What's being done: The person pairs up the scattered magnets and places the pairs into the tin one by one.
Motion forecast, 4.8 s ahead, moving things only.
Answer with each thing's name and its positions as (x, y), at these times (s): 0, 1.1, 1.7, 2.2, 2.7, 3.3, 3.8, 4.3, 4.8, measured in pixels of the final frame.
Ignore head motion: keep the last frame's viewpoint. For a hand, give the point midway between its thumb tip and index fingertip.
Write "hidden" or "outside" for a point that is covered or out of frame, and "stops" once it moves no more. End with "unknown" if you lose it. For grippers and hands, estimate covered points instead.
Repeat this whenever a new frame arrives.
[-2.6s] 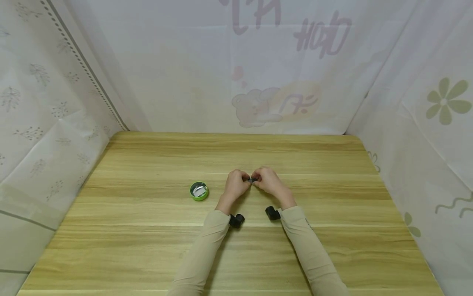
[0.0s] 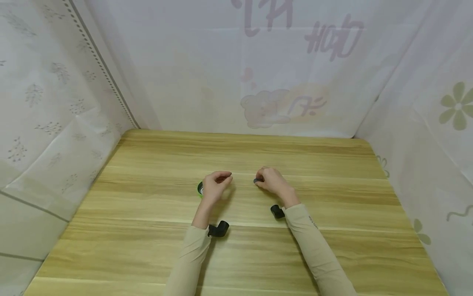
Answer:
pair of dark grey magnets: (256, 180) (256, 180) (256, 180) (256, 180) (256, 180) (256, 180) (255, 180) (251, 179) (245, 178)
left hand: (225, 176) (208, 177) (197, 182) (197, 187) stops
right hand: (250, 182) (250, 182) (250, 182) (250, 182) (250, 182) (250, 183) (248, 182) (244, 181) (239, 180)

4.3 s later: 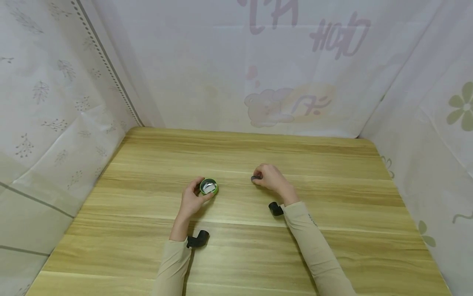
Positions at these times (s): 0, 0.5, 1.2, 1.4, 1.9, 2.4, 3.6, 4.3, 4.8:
pair of dark grey magnets: (254, 178) (248, 177) (239, 176) (237, 176) (231, 177) (225, 178) (209, 183) (207, 187) (208, 187)
right hand: (247, 180) (242, 179) (233, 178) (231, 179) (225, 179) (218, 180) (202, 186) (199, 188) (205, 187)

